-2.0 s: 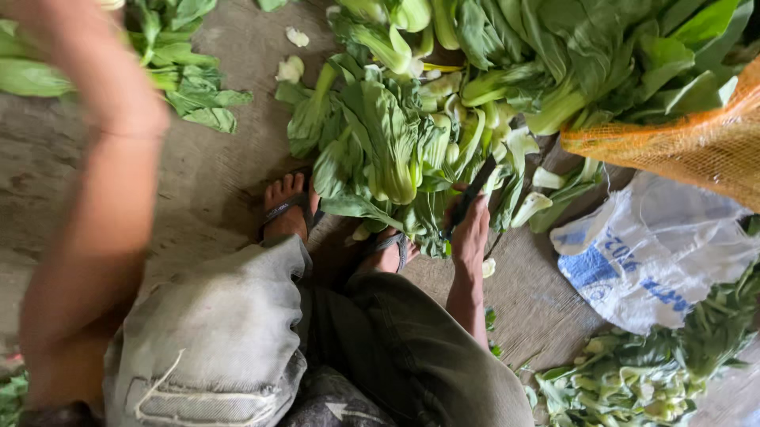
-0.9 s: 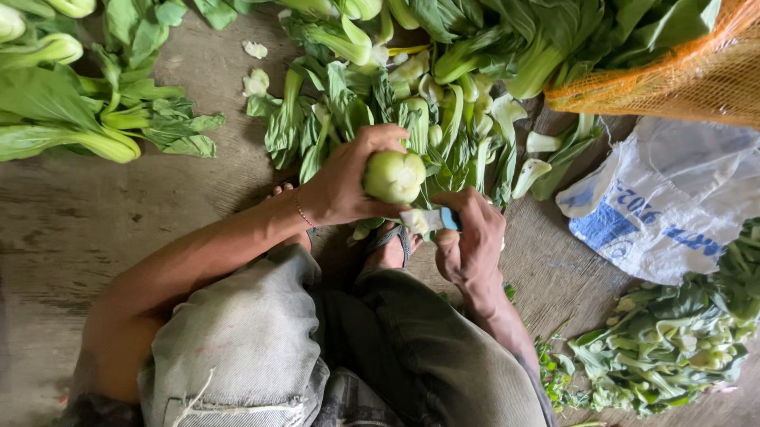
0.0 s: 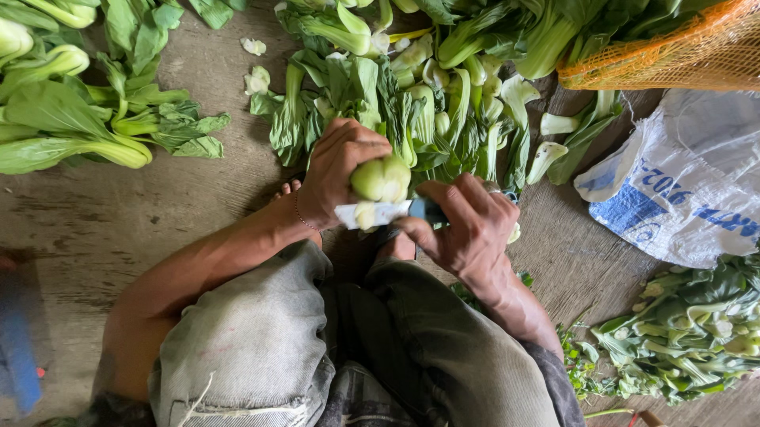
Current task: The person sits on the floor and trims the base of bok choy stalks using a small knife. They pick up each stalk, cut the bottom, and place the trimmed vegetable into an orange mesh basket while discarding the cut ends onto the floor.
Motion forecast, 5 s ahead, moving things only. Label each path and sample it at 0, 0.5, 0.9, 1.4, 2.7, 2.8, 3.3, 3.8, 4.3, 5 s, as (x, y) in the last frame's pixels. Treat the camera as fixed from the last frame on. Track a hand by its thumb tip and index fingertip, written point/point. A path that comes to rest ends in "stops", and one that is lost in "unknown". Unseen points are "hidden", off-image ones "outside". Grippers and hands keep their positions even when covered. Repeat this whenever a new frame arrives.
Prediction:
small knife with blue handle: (392, 212) (393, 227) (409, 215) (483, 179) (493, 160) (491, 161) (430, 202) (431, 192) (457, 170) (530, 164)
plump bok choy: (380, 177) (380, 192) (381, 197) (375, 174) hidden hidden hidden hidden hidden hidden
pale-stemmed bok choy: (359, 93) (359, 93) (359, 93) (359, 93) (365, 114) (362, 113) (384, 154) (379, 175) (352, 159) (352, 201)
left hand: (407, 194)/(384, 153) (401, 201)/(383, 167) (399, 204)/(383, 172) (399, 204)/(389, 132) (381, 162)/(386, 158) (383, 164)/(387, 151) (396, 188)/(393, 121) (394, 201)/(400, 154) (353, 146)/(388, 134) (366, 197)/(401, 191)
right hand: (398, 222)/(428, 191) (394, 235)/(426, 206) (406, 224)/(434, 195) (496, 194)/(483, 184) (504, 170)/(473, 174) (500, 175)/(471, 177) (441, 217)/(444, 184) (431, 201)/(434, 180) (441, 176)/(458, 146) (472, 193)/(458, 176)

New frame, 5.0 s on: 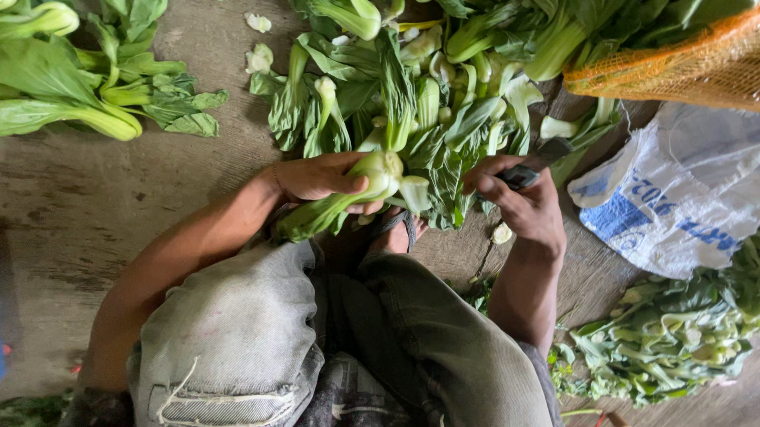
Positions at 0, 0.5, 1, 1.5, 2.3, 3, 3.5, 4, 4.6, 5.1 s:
small knife with blue handle: (532, 165) (389, 184) (386, 181) (424, 181) (426, 169) (453, 134) (416, 141) (408, 140) (441, 139) (392, 184)
pale-stemmed bok choy: (354, 190) (368, 161) (377, 163) (377, 184) (387, 175) hidden hidden hidden hidden hidden
slender bok choy: (397, 101) (397, 101) (397, 101) (397, 101) (397, 101) (397, 101) (397, 101) (397, 101) (395, 170) (380, 160)
left hand: (366, 187)/(400, 184) (386, 191)/(400, 138) (390, 207)/(400, 165) (387, 220)/(395, 180) (395, 202)/(389, 135) outside (343, 128)/(335, 106) (363, 163)/(364, 139) (392, 199)/(403, 149) (389, 197)/(388, 145)
right hand: (473, 190)/(458, 172) (397, 195)/(428, 172) (398, 193)/(438, 183) (420, 189)/(448, 184) (400, 176)/(404, 155) (427, 146)/(429, 136) (391, 152)/(423, 128) (394, 155)/(424, 128) (420, 168)/(411, 148) (403, 187)/(429, 165)

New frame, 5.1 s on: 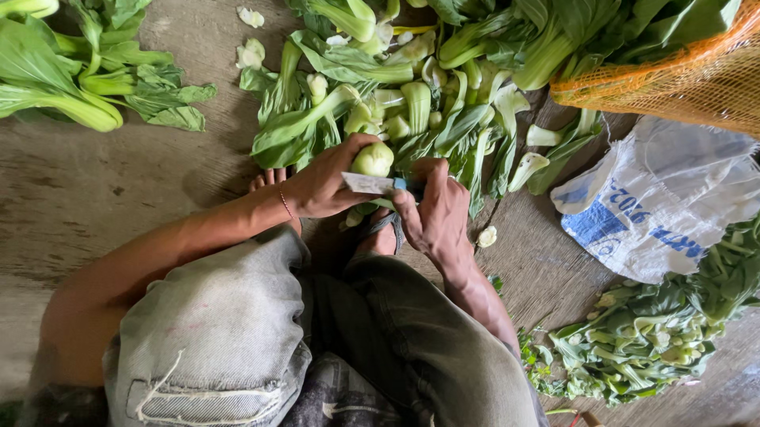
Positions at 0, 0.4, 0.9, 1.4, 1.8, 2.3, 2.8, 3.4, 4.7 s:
small knife with blue handle: (382, 185) (371, 194) (391, 184) (432, 145) (460, 118) (451, 122) (454, 98) (459, 62) (380, 169)
slender bok choy: (372, 161) (370, 172) (372, 175) (360, 168) (294, 115) (45, 54) hidden hidden hidden
small green bok choy: (469, 43) (469, 43) (469, 43) (469, 43) (469, 43) (469, 43) (480, 36) (453, 49) (371, 151)
left hand: (379, 199)/(380, 147) (367, 201)/(375, 174) (371, 207)/(372, 158) (365, 188)/(369, 144) (296, 115)/(310, 103) (285, 152)/(272, 129) outside (335, 110)/(321, 79) (369, 181)/(378, 153)
right hand: (394, 189)/(420, 168) (375, 202)/(410, 178) (392, 194)/(429, 178) (442, 171)/(433, 186) (476, 130)/(447, 143) (435, 128)/(442, 122) (432, 70)/(443, 42) (439, 72)/(453, 48) (385, 182)/(420, 171)

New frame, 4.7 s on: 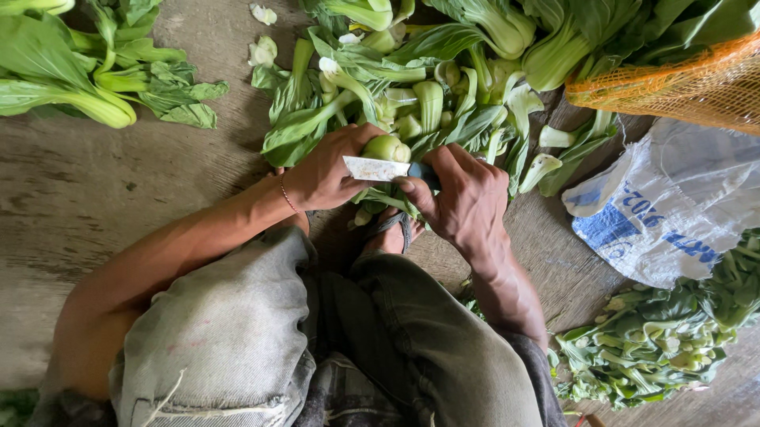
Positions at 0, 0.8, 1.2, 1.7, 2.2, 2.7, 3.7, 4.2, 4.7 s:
small knife with blue handle: (392, 170) (443, 94) (361, 11) (433, 138) (376, 184) (376, 209) (437, 113) (414, 122) (453, 131)
leafy bok choy: (362, 11) (362, 11) outside (377, 135) (366, 161) (369, 186) (243, 59) hidden hidden
left hand: (379, 181)/(389, 152) outside (207, 67)/(167, 25) (392, 170)/(390, 105) (389, 189)/(380, 164) (381, 231)/(375, 215) (262, 82)/(245, 60) (359, 26)/outside unknown
right hand: (397, 182)/(432, 172) (429, 101)/(445, 118) (364, 17)/outside (389, 168)/(407, 128) (383, 198)/(412, 174) (382, 220)/(417, 192) (456, 129)/(465, 155) (428, 134)/(434, 156) (464, 146)/(455, 149)

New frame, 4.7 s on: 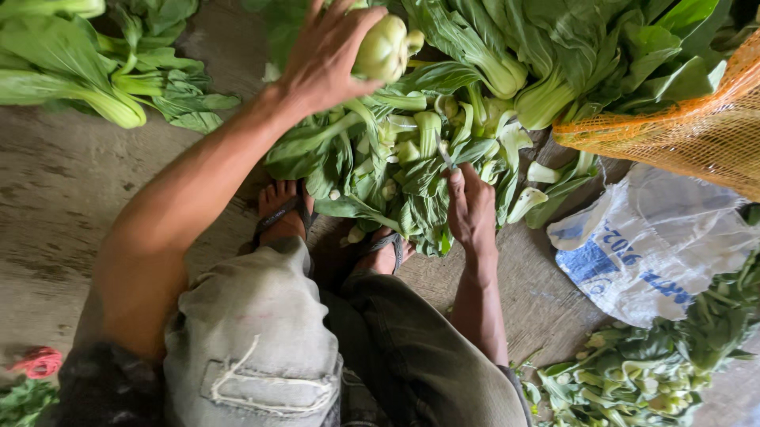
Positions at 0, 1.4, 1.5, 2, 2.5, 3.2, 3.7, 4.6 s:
small knife with blue handle: (448, 159) (392, 219) (390, 218) (385, 222) (472, 146) (423, 199) (482, 158) (418, 181)
large bok choy with spotted base: hidden (382, 183) (381, 182) (377, 188) (375, 225) (383, 188) (366, 179) hidden
right hand: (457, 173)/(449, 176) (404, 228)/(445, 212) (403, 229)/(446, 214) (396, 234)/(438, 215) (495, 163)/(503, 186) (394, 231)/(415, 187) (455, 195)/(490, 163) (405, 200)/(422, 172)

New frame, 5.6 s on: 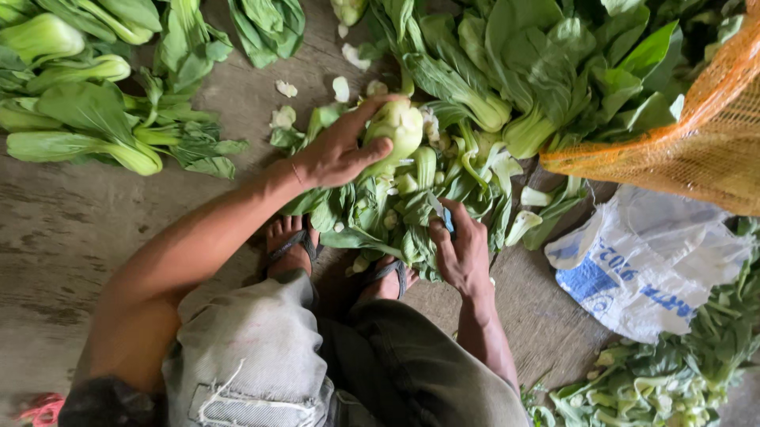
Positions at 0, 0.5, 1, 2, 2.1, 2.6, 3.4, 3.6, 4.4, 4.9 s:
small knife with blue handle: (442, 213) (402, 217) (390, 224) hidden hidden (404, 195) (416, 210) (420, 203) (428, 203) (393, 198)
pale green bok choy: (392, 133) (387, 188) (381, 198) (376, 184) (378, 175) hidden hidden hidden hidden hidden
round-based bok choy: (350, 8) (350, 8) (350, 8) (350, 8) (350, 8) (350, 8) (337, 29) (301, 69) (351, 104) (400, 175)
left hand: (390, 149)/(404, 107) (396, 221)/(395, 168) (394, 221)/(388, 178) (384, 193)/(385, 196) (384, 183)/(381, 180) (229, 19)/outside (380, 40)/outside (350, 74)/(336, 23) (396, 129)/(345, 65) (399, 184)/(386, 149)
right hand: (440, 221)/(436, 204) (410, 227)/(428, 221) (397, 234)/(421, 229) (451, 193)/(442, 210) (451, 189)/(442, 207) (420, 202)/(415, 215) (433, 219)/(424, 236) (433, 211)/(415, 227) (438, 218)/(445, 234) (399, 212)/(423, 218)

